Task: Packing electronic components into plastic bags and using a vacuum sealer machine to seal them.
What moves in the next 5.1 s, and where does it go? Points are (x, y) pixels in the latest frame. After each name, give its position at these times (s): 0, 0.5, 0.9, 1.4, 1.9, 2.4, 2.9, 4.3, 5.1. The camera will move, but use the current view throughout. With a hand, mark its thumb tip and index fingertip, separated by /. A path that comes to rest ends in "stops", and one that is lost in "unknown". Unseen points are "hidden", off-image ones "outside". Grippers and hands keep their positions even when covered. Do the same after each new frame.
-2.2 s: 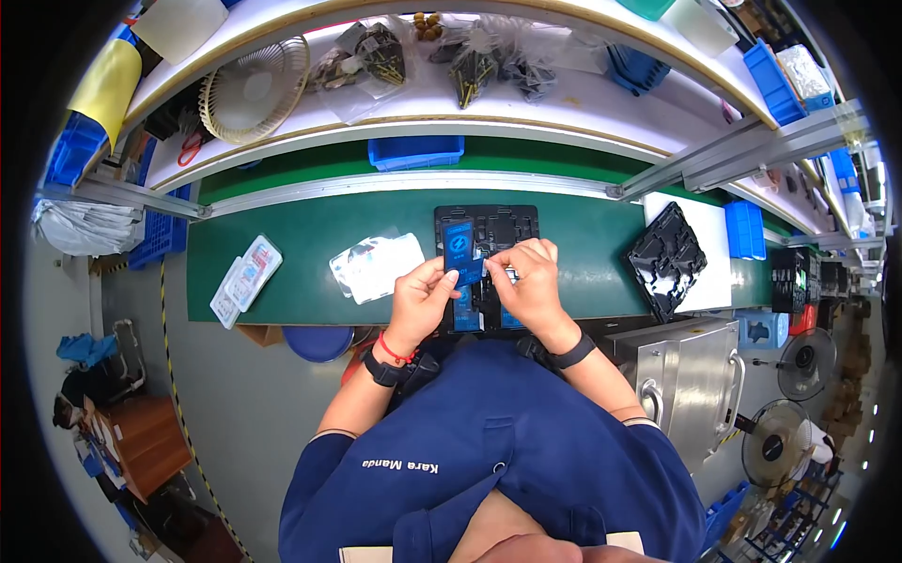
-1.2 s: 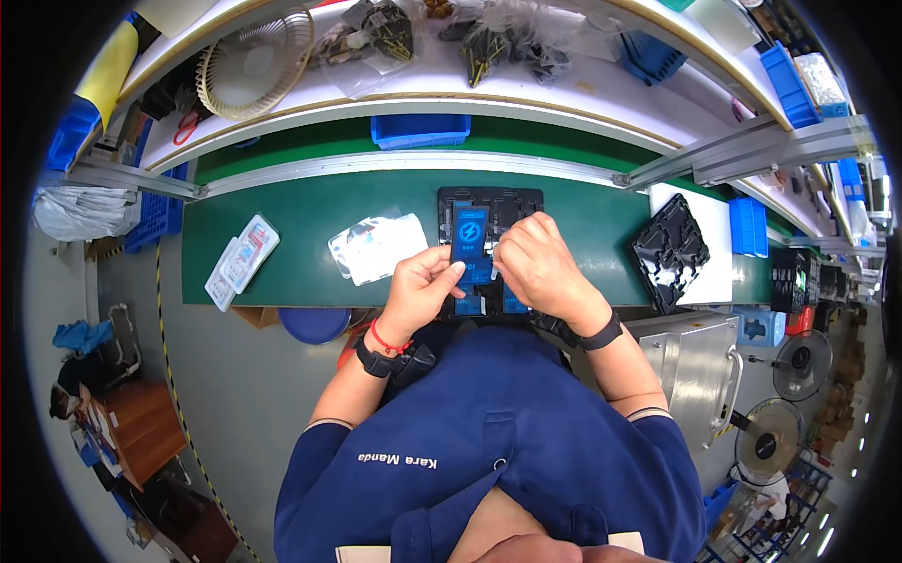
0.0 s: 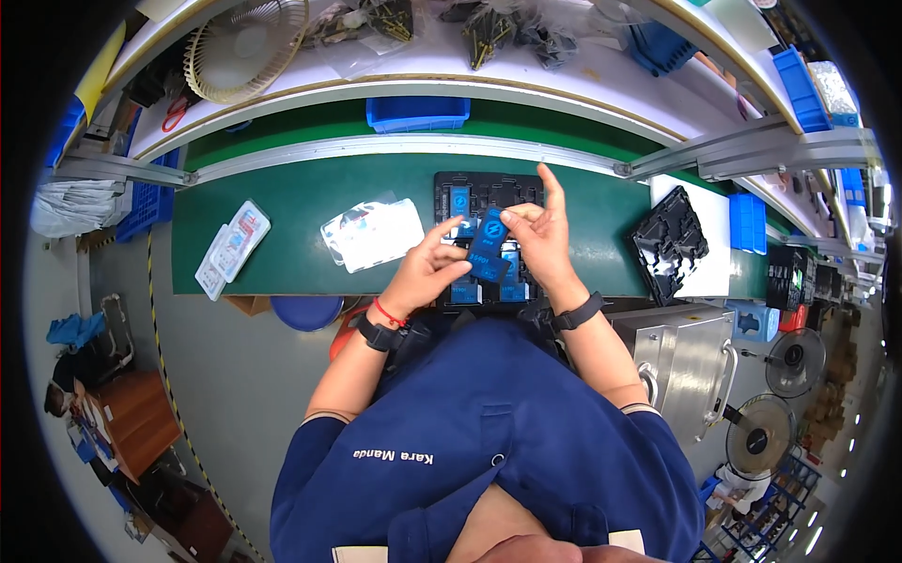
blue L-shaped battery: (488, 246) (514, 242) (516, 239) (491, 229) (471, 240) (473, 226) (482, 229) (585, 232) (585, 232)
blue L-shaped battery: (459, 205) (459, 205) (459, 205) (459, 205) hidden hidden hidden (463, 217) (451, 229)
clear printed plastic bag: (372, 234) (372, 234) (377, 231) (460, 249) (470, 229) (465, 215) (476, 217) (585, 228) (585, 228)
left hand: (463, 266)/(463, 224) (390, 260)/(393, 250) (386, 240)/(385, 235) (449, 259)/(444, 256) (421, 204)/(455, 200) (403, 189)/(440, 174) (419, 191)/(455, 177) (391, 257)/(384, 255) (455, 253)/(464, 244)
right hand: (504, 217)/(542, 170) (534, 219)/(569, 186) (536, 217)/(569, 183) (507, 217)/(545, 170) (516, 243)/(555, 200) (485, 258)/(503, 248) (498, 250)/(526, 210) (459, 201)/(464, 185) (494, 244)/(498, 236)

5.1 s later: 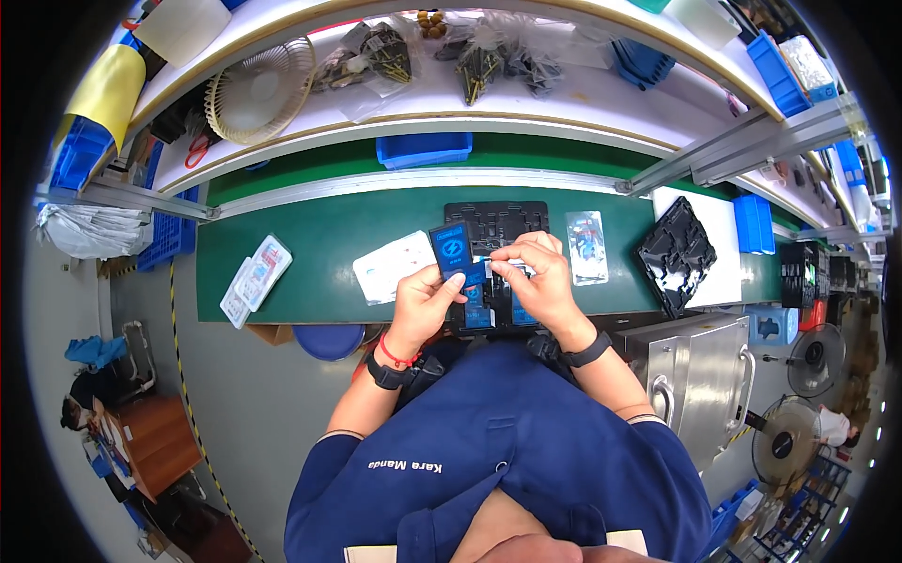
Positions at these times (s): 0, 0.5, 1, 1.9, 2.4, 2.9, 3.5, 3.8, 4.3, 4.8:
blue L-shaped battery: (457, 255) (455, 260) (448, 252) (432, 243) (504, 264) (500, 255) (496, 256) (490, 259) (477, 246) (457, 259)
clear printed plastic bag: (392, 266) (392, 266) (392, 266) (392, 266) (392, 266) (391, 262) (395, 263) (375, 258) (428, 264) (443, 246)
left hand: (462, 277)/(470, 269) (462, 281)/(468, 273) (456, 273)/(463, 265) (441, 260)/(451, 256) (434, 290)/(423, 266) (410, 273)/(409, 275) (417, 277)/(412, 280) (368, 250)/(376, 248) (443, 277)/(437, 273) (409, 234)/(445, 220)
right hand: (497, 267)/(500, 259) (494, 266)/(498, 265) (495, 258)/(500, 251) (512, 268)/(523, 268) (519, 246)/(555, 200) (517, 238)/(548, 197) (512, 240)/(539, 203) (506, 242)/(529, 204) (493, 236)/(523, 192) (500, 255)/(518, 218)

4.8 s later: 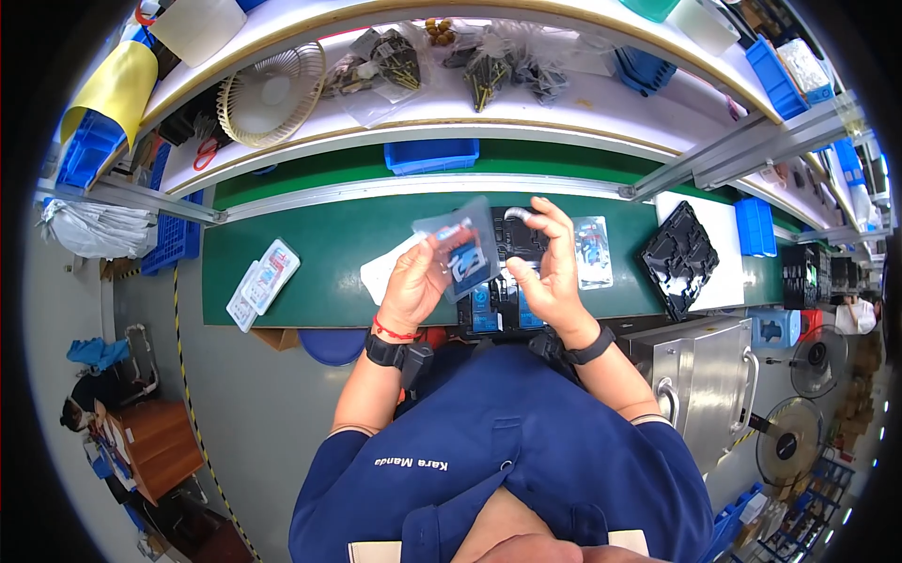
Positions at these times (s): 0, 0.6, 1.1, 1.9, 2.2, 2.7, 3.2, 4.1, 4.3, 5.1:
blue L-shaped battery: (468, 262) (471, 253) (522, 262) (595, 251) stops
blue L-shaped battery: (528, 311) (528, 311) (528, 311) (534, 307) (497, 287) (458, 267) (450, 266) (488, 275) (505, 279) (514, 263)
clear printed plastic bag: (458, 248) (454, 238) (514, 245) (595, 247) stops
clear printed plastic bag: (383, 270) (383, 270) (383, 270) (383, 270) (383, 270) (383, 270) (383, 270) (383, 270) (383, 270) (403, 264)
left hand: (420, 238)/(455, 224) (399, 226)/(433, 202) (463, 231)/(488, 215) (427, 286)/(416, 262) (502, 304)/(510, 296) (474, 277)/(481, 265) (470, 274)/(475, 261) (496, 295)/(501, 274) (479, 294)/(475, 268) (414, 269)/(414, 270)
right hand: (509, 259)/(527, 222) (481, 281)/(508, 253) (535, 259)/(535, 247) (530, 293)/(534, 287) (502, 271)/(507, 257) (507, 278)/(511, 273) (507, 276)/(512, 275) (500, 273)/(533, 208) (517, 266)/(543, 216) (527, 248)/(554, 208)

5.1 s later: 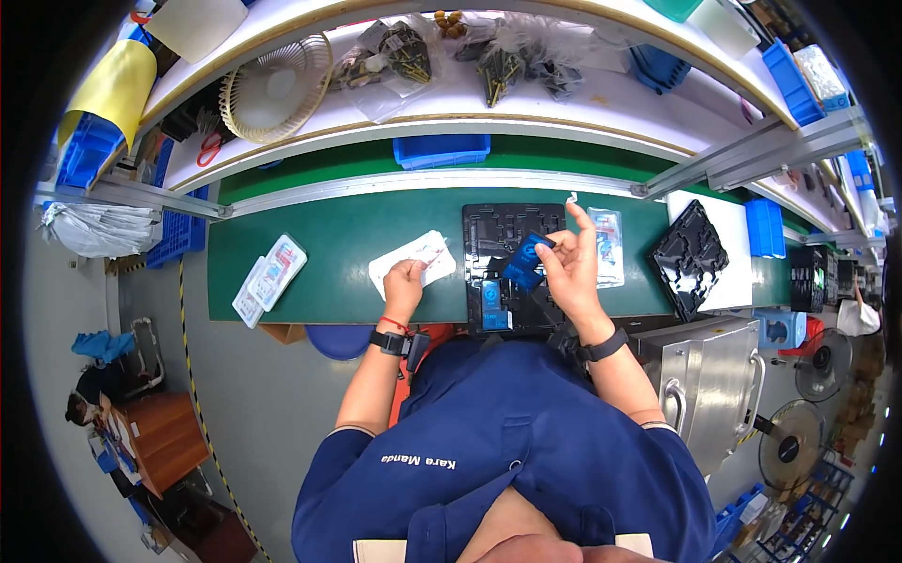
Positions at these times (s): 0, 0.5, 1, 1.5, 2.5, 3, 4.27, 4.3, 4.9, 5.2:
blue L-shaped battery: (527, 263) (513, 250) (517, 262) (515, 284) (479, 259) (494, 252) hidden hidden hidden hidden
clear printed plastic bag: (413, 262) (484, 271) (496, 280) (525, 272) (472, 244) (484, 235) (603, 260) (601, 258) (608, 247) (607, 249)
steel vacuum sealer lid: (708, 386) (708, 386) (708, 386) (708, 386) (708, 386) (708, 386) (716, 417) (714, 418) (723, 466) (700, 498)
left hand: (423, 265)/(423, 265) (466, 284)/(455, 282) (481, 291)/(479, 288) (494, 272)/(512, 268) (478, 248)/(494, 237) (501, 259)/(503, 237) (580, 281)/(585, 256) (581, 276)/(585, 252) (611, 273)/(615, 245) (651, 359)/(663, 340)
right hand: (540, 247)/(567, 206) (527, 241)/(557, 199) (536, 250)/(565, 209) (531, 272)/(576, 218) (531, 291)/(540, 288) (524, 292)/(535, 286) (688, 393)/(701, 395) (688, 397)/(700, 401) (678, 488)/(681, 502) (660, 520)/(656, 537)

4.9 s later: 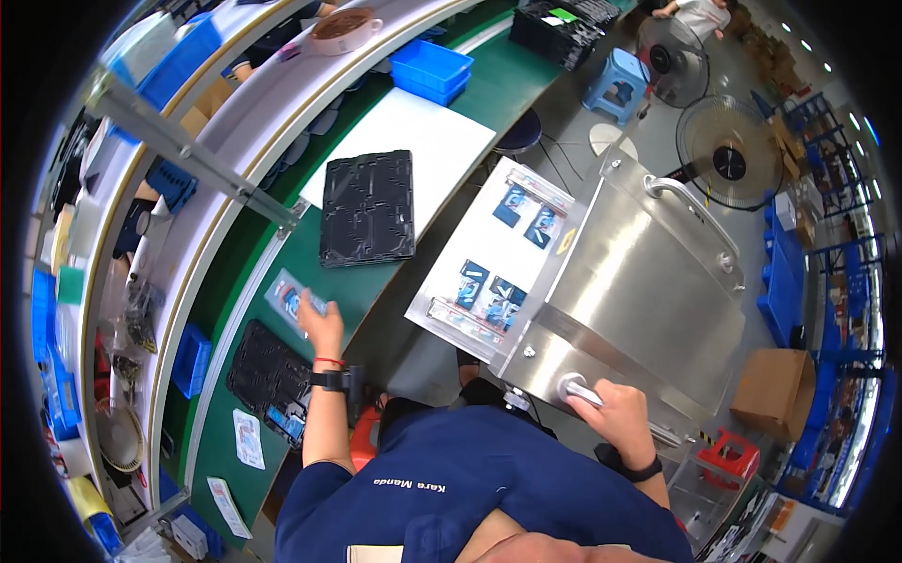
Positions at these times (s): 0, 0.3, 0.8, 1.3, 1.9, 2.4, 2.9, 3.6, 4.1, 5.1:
steel vacuum sealer lid: (637, 303) (679, 329) (688, 342) (687, 334) stops
bunch of sealed battery bags: (488, 300) (488, 300) (488, 300) (488, 300) (527, 323) (523, 320) (488, 242) (493, 240) (494, 240) (526, 253)
bunch of sealed battery bags: (527, 215) (527, 215) (527, 215) (527, 215) (527, 215) (527, 215) (527, 215) (527, 215) (527, 215) (555, 231)
left hand: (329, 305)/(305, 290) (459, 299)/(450, 274) (451, 298)/(439, 269) (462, 293)/(453, 269) (518, 316)/(516, 312) (527, 321)/(528, 321) (491, 250)/(488, 238) (497, 251)/(481, 218) (498, 248)/(488, 217) (522, 263)/(522, 258)
right hand: (573, 402)/(602, 406) (625, 421)/(646, 434) (633, 400)/(638, 405) (474, 369)/(485, 371) (544, 336)/(568, 335) (525, 325)/(536, 317) (601, 254)/(597, 253) (602, 239)/(603, 246) (584, 268)/(600, 273) (542, 254)/(571, 248)

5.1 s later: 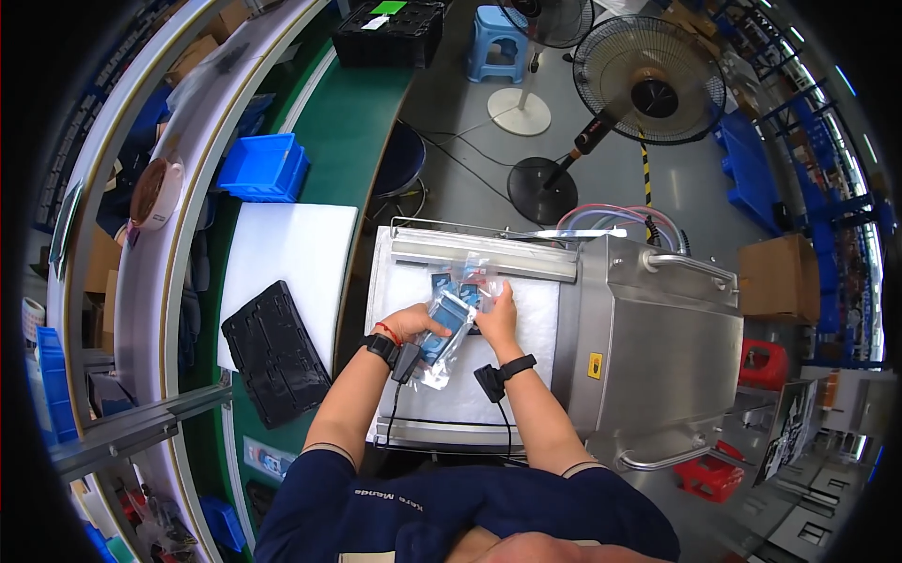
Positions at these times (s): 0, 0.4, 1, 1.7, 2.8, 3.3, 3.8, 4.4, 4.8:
bunch of sealed battery bags: (444, 331) (436, 345) (433, 354) (414, 402) (288, 528) (228, 442) hidden hidden hidden
bunch of sealed battery bags: (468, 289) (461, 293) (452, 300) (440, 326) (277, 545) (224, 452) hidden hidden hidden
left hand: (448, 336)/(449, 321) (436, 357)/(444, 329) (431, 363)/(441, 332) (411, 403)/(424, 381) (290, 529)/(279, 512) (305, 562)/(302, 552) outside outside (316, 558)/(304, 560)
right hand: (469, 307)/(499, 282) (456, 311)/(480, 289) (454, 303)/(453, 290) (459, 327)/(446, 284) (283, 526)/(275, 510) (206, 430)/(211, 432) (187, 454)/(189, 451) (213, 420)/(205, 412) (311, 526)/(307, 522)

